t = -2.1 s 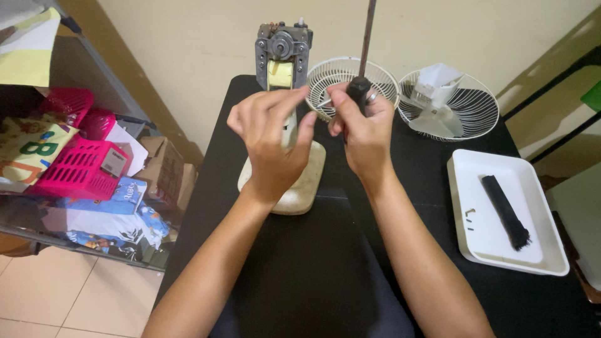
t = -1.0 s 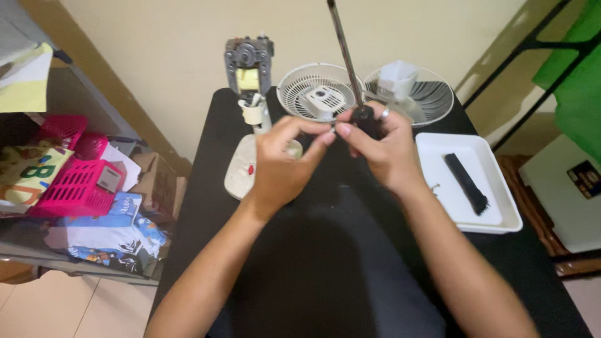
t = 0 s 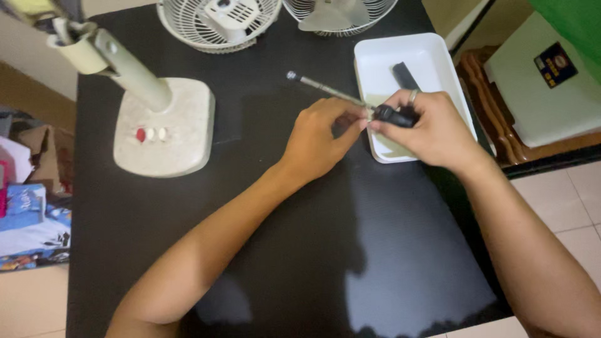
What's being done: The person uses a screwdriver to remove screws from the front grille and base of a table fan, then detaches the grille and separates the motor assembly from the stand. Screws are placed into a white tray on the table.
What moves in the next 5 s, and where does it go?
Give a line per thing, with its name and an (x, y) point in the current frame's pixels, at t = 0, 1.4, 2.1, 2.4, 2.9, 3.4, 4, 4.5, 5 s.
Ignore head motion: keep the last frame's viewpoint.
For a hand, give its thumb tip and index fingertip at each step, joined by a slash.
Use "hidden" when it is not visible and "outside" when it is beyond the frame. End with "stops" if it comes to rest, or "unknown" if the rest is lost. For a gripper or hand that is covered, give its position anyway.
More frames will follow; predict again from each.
black and red screwdriver: (364, 105) (382, 85) (272, 135) (187, 187) (118, 217) outside stops
fan motor assembly: (42, 11) (42, 11) (42, 11) (42, 11) (74, 10) outside outside outside outside
white fan stand with base: (163, 122) (163, 122) (163, 122) (163, 122) (163, 122) (184, 147) (180, 154) stops
left hand: (363, 124)/(363, 114) (371, 122)/(372, 102) (261, 140)/(268, 123) (147, 125)/(145, 111) (133, 58)/(74, 23) (118, 54)/(69, 24) (87, 51)/(47, 30) (86, 56)/(45, 34) (74, 47)/(40, 31)
right hand: (375, 128)/(382, 121) (383, 116)/(395, 109) (336, 144)/(342, 128) (286, 171)/(287, 155) (254, 175)/(246, 154) (116, 87)/(109, 42) (109, 91)/(111, 57) (112, 88)/(108, 53) (106, 96)/(104, 68)

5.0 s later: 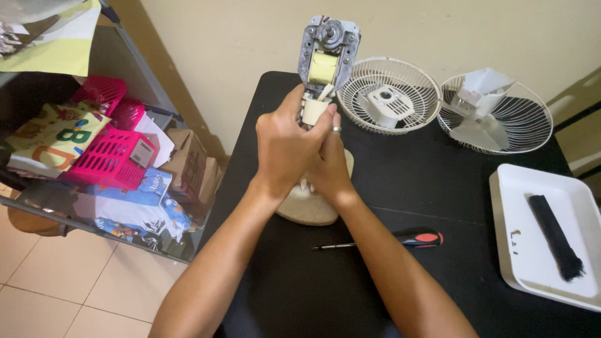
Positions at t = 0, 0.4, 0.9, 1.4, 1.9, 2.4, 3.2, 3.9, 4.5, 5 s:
fan motor assembly: (328, 54) (336, 59) (314, 24) (310, 13) (326, 69) (341, 105) (314, 126) (305, 132) (301, 140) (300, 137)
white fan stand with base: (310, 195) (313, 198) (332, 175) (364, 172) (456, 179) (483, 172) (437, 184) (415, 190) (424, 189) (436, 196)
left hand: (334, 108)/(317, 90) (336, 114)/(315, 90) (318, 97)/(314, 76) (317, 94)/(311, 62) (328, 112)/(341, 103) (340, 140)/(347, 136) (320, 154)/(323, 153) (306, 151)/(313, 157) (303, 156)/(307, 171) (302, 170)/(272, 173)
right hand: (299, 136)/(306, 115) (300, 135)/(318, 107) (322, 122)/(342, 93) (347, 123)/(366, 92) (389, 142)/(403, 105) (396, 156)/(394, 128) (374, 181)/(364, 159) (344, 174)/(342, 164) (337, 192)/(325, 173) (375, 269)/(371, 247)

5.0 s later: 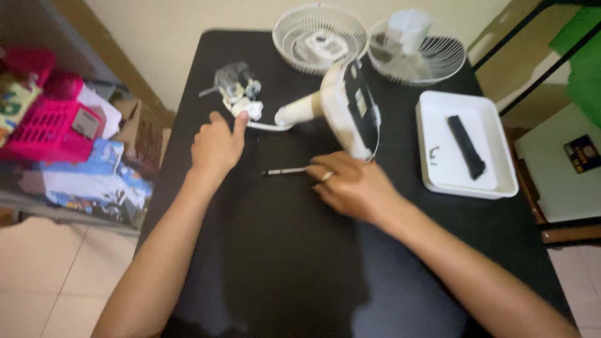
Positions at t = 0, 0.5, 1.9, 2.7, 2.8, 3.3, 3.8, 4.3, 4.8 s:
black and red screwdriver: (302, 170) hidden (365, 141) (366, 131) (366, 133) (372, 136) (367, 138) (367, 130) (362, 136)
white fan stand with base: (347, 108) (347, 108) (312, 64) (312, 62) (312, 63) (314, 69) (312, 69) stops
left hand: (245, 115)/(218, 124) (363, 147)/(312, 105) (307, 106)/(271, 71) (306, 106)/(271, 72) (306, 105)/(270, 71) (306, 107)/(270, 74) (305, 106)/(267, 73) (303, 102)/(263, 69) (304, 107)/(263, 71)
right hand: (317, 188)/(310, 169) (353, 177)/(361, 160) (377, 166)/(379, 151) (390, 154)/(385, 144) (390, 154)/(386, 148) (384, 156)/(385, 151) (390, 158)/(387, 145) (384, 158)/(400, 136) (377, 169)/(390, 146)

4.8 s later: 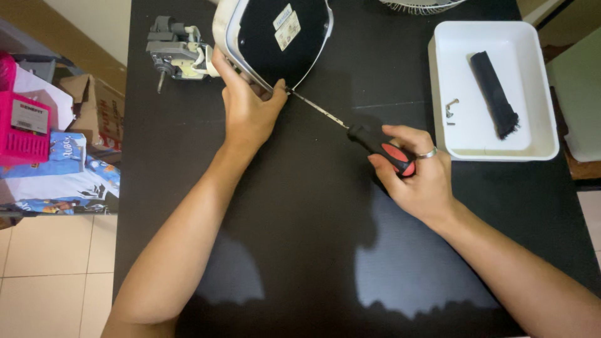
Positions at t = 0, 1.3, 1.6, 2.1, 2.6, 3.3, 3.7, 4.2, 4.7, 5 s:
black and red screwdriver: (349, 129) (350, 128) (347, 128) (345, 128) (337, 127) (337, 127) (336, 123) (339, 118) (335, 123) (336, 122)
white fan stand with base: (273, 34) (279, 32) (284, 28) (285, 27) (299, 30) (285, 25) (279, 23) stops
left hand: (280, 81)/(220, 38) (282, 86)/(214, 34) (283, 81)/(253, 48) (284, 88)/(282, 82) stops
right hand: (375, 157)/(391, 128) (380, 152)/(390, 126) (374, 155)/(380, 137) (364, 159)/(372, 138) (357, 159)/(364, 133) (361, 162)/(370, 134) (360, 161)/(369, 137) (365, 157)/(376, 132) (360, 160)/(376, 133) (361, 158)/(369, 136)

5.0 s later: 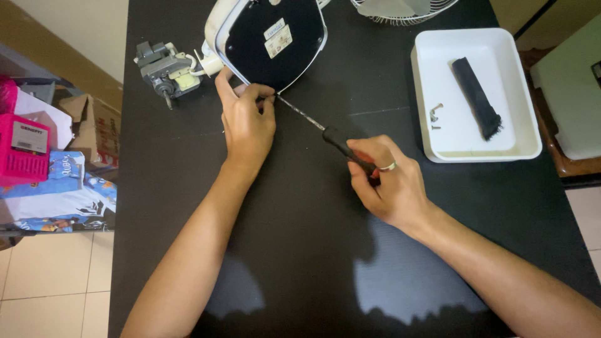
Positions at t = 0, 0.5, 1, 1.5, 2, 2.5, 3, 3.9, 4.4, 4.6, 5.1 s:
black and red screwdriver: (325, 131) (323, 133) (317, 135) (314, 138) (311, 141) (312, 142) (313, 138) (318, 139) (319, 133) (320, 133) (325, 145)
right hand: (352, 164)/(357, 142) (346, 169)/(349, 148) (338, 179)/(337, 160) (330, 183)/(334, 159) (323, 193)/(326, 161) (324, 195)/(326, 164) (328, 191)/(329, 164) (338, 177)/(338, 155) (337, 174)/(343, 149) (338, 171)/(344, 150) (345, 173)/(353, 174)

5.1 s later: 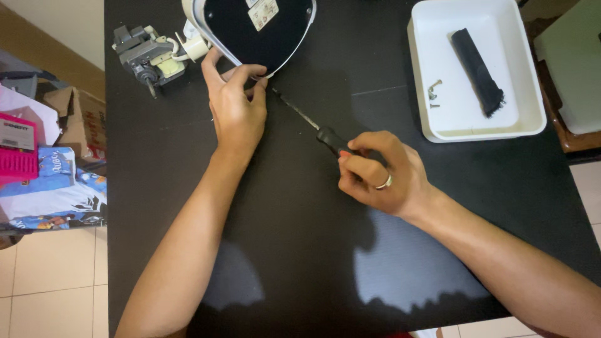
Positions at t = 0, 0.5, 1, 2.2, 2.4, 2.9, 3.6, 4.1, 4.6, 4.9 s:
black and red screwdriver: (319, 130) (334, 127) (345, 126) (338, 142) (336, 142) (286, 121) (325, 135) (308, 133) (350, 108) (370, 91)
small metal screw: hidden hidden (280, 71) hidden hidden hidden hidden (438, 130) stops
left hand: (261, 80)/(263, 73) (260, 82)/(260, 76) (267, 84)/(264, 73) (283, 96)/(282, 89) (301, 112)/(300, 104) (374, 119)/(376, 114) (431, 114)/(430, 116) (423, 107)/(422, 105) (306, 69)/(309, 50) (267, 61)/(200, 40)
right hand: (341, 159)/(350, 159) (360, 156)/(360, 130) (366, 161)/(362, 121) (359, 163)/(355, 139) (356, 162)/(353, 140) (352, 164)/(359, 155) (357, 159)/(361, 144) (356, 159)/(360, 144) (373, 130)/(378, 112) (376, 126)/(388, 91)

